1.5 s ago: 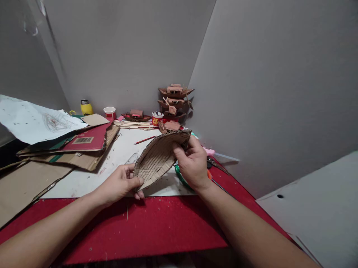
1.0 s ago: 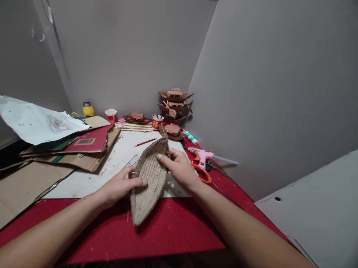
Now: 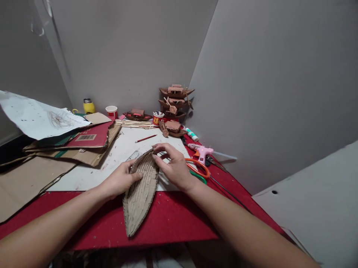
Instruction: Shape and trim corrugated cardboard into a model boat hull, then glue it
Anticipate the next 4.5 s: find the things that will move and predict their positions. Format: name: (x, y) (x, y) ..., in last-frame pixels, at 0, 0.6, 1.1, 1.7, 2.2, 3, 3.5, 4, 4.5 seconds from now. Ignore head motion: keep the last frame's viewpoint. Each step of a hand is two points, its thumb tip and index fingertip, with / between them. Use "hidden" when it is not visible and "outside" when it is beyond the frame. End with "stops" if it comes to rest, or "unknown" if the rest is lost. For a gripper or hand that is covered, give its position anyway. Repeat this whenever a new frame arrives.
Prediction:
cardboard boat hull: (141, 191) (136, 194) (129, 198) (118, 205) stops
leaf-shaped corrugated cardboard insert: (142, 192) (137, 194) (141, 150) (128, 203) (124, 190) (132, 193) (135, 199) (123, 205) (128, 208)
scissors with green and orange handles: (189, 167) (189, 167) (189, 167) (189, 167) (176, 162) (181, 160) (163, 182) (159, 186) (156, 186)
left hand: (148, 175)/(149, 164) (140, 165)/(145, 163) unknown
right hand: (155, 156)/(153, 152) (152, 159)/(153, 160) (174, 136)/(178, 136) (152, 152)/(155, 152) (181, 174)/(179, 172) (174, 167)/(181, 170) (158, 199)/(161, 193) (152, 204)/(152, 196) (148, 205)/(147, 198)

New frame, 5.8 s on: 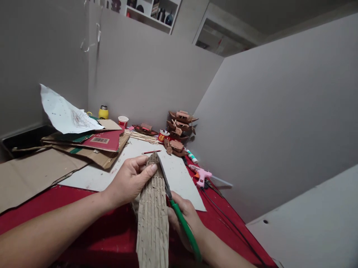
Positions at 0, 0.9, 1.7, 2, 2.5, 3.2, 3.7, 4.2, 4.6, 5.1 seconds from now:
leaf-shaped corrugated cardboard insert: (153, 216) (132, 237) (129, 149) (123, 147) (134, 156) (153, 151) (151, 151) (150, 153) (150, 159) (156, 170)
scissors with green and orange handles: (171, 199) (194, 181) (200, 178) (211, 215) (198, 229) (205, 231) (204, 230) (199, 229) (199, 231) (198, 227)
left hand: (161, 166)/(164, 171) (172, 204)/(159, 209) (157, 165)/(155, 183) (153, 163)/(152, 180) (164, 176)/(165, 190) (180, 178)/(179, 184) (177, 176)/(175, 182) (181, 177)/(175, 186) (181, 183)/(173, 192) (184, 189)/(177, 202)
right hand: (162, 208)/(160, 206) (181, 191)/(177, 196) (178, 185)/(180, 187) (207, 231)/(190, 225) (196, 261)/(189, 241) (207, 262)/(194, 226) (203, 252)/(198, 248) (194, 245)/(197, 247) (191, 244)/(195, 248) (189, 242)/(191, 240)

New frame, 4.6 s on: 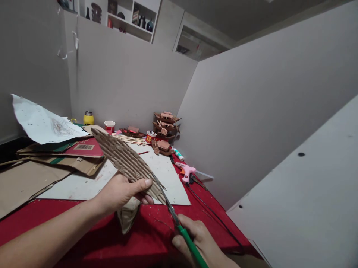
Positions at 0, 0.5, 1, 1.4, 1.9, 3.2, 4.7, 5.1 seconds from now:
cardboard boat hull: (128, 211) (128, 211) (128, 211) (128, 211) (128, 211) (128, 211) (131, 188) (127, 196)
leaf-shaped corrugated cardboard insert: (128, 162) (133, 172) (135, 170) (137, 172) (138, 169) (135, 179) (132, 192) (127, 201)
scissors with green and orange handles: (178, 225) (176, 220) (174, 217) (175, 215) (173, 205) (192, 198) stops
left hand: (155, 181)/(150, 191) (158, 187)/(153, 200) (154, 186)/(152, 198) (157, 188)/(153, 200) (154, 185)/(149, 199) (157, 180)/(163, 179) (131, 215)/(141, 213) (126, 176)/(127, 165)
right hand: (171, 238)/(177, 241) (169, 236)/(172, 234) (167, 232)/(173, 233) (169, 231)/(175, 232) (168, 221)/(181, 222) (164, 187)/(159, 181) (140, 171)/(142, 161) (139, 173)/(136, 174)

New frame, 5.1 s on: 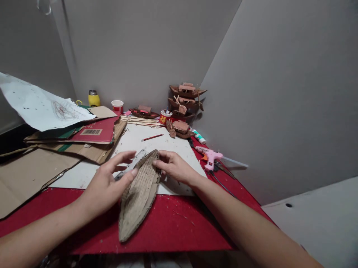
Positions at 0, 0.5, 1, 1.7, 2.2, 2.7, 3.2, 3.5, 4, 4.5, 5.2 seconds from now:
cardboard boat hull: (139, 194) (151, 209) (148, 200) (158, 169) (163, 161) (162, 156) (148, 149) (152, 175) (169, 205) (172, 210) (176, 216)
leaf-shaped corrugated cardboard insert: (140, 195) (151, 210) (149, 202) (157, 172) (161, 166) (160, 162) (147, 152) (150, 177) (170, 205) (173, 210) (178, 216)
left hand: (137, 169)/(137, 154) (153, 176)/(161, 167) (152, 174)/(155, 159) (157, 178)/(152, 180) (158, 184)/(153, 176) (152, 174)/(147, 171) (130, 147)/(124, 151) (135, 155)/(131, 158) (146, 168)/(147, 174) (147, 170)/(147, 178) (147, 173)/(145, 181)
right hand: (152, 163)/(149, 164) (155, 165)/(155, 170) (155, 164)/(157, 163) (163, 155)/(161, 151) (168, 149)/(166, 144) (168, 148)/(166, 144) (162, 154)/(160, 143) (161, 158)/(157, 143) (151, 175)/(146, 176) (154, 177)/(154, 181) (153, 181)/(157, 185)

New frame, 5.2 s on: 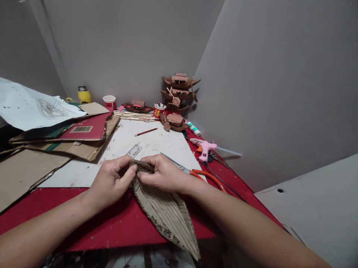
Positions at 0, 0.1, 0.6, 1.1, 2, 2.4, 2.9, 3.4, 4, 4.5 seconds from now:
cardboard boat hull: (165, 208) (165, 208) (155, 190) (153, 190) (147, 216) (147, 217) (135, 209) (121, 165) (118, 159) (115, 149)
leaf-shaped corrugated cardboard insert: (166, 208) (166, 208) (155, 190) (153, 190) (148, 216) (147, 217) (134, 209) (122, 165) (120, 160) (116, 152)
left hand: (135, 168)/(134, 176) (136, 168)/(136, 173) (128, 160)/(130, 162) (132, 161)/(133, 168) (140, 167)/(145, 165) (143, 170)/(148, 170) (144, 169)/(149, 169) (114, 141)/(117, 142) (107, 141)/(110, 138) (99, 137)/(102, 134)
right hand: (142, 176)/(145, 179) (142, 175)/(146, 178) (145, 174)/(135, 171) (142, 175)/(137, 172) (139, 160)/(136, 158) (142, 162)/(139, 160) (144, 162)/(142, 161) (133, 175)/(130, 168) (131, 188)/(130, 176) (134, 166)/(136, 156)

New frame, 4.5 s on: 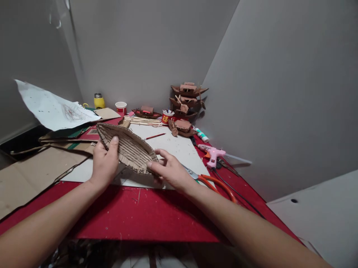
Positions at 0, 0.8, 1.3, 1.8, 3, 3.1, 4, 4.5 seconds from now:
cardboard boat hull: (130, 149) (166, 150) (144, 200) (148, 204) (152, 205) (154, 204) (150, 203) (150, 210)
leaf-shaped corrugated cardboard insert: (130, 151) (167, 153) (145, 201) (149, 205) (153, 205) (155, 204) (150, 203) (150, 210)
left hand: (117, 137)/(119, 135) (148, 165)/(150, 160) (153, 162)/(157, 163) (155, 167)/(156, 175) (160, 161)/(163, 164) (161, 159)/(164, 160) (156, 157)/(155, 164) (154, 160)/(151, 168)
right hand: (147, 165)/(148, 156) (180, 132)/(179, 128) (151, 162)/(148, 158) (156, 159)/(155, 165) (160, 155)/(157, 161) (160, 154)/(156, 160) (158, 156)/(155, 153) (158, 159)/(153, 158)

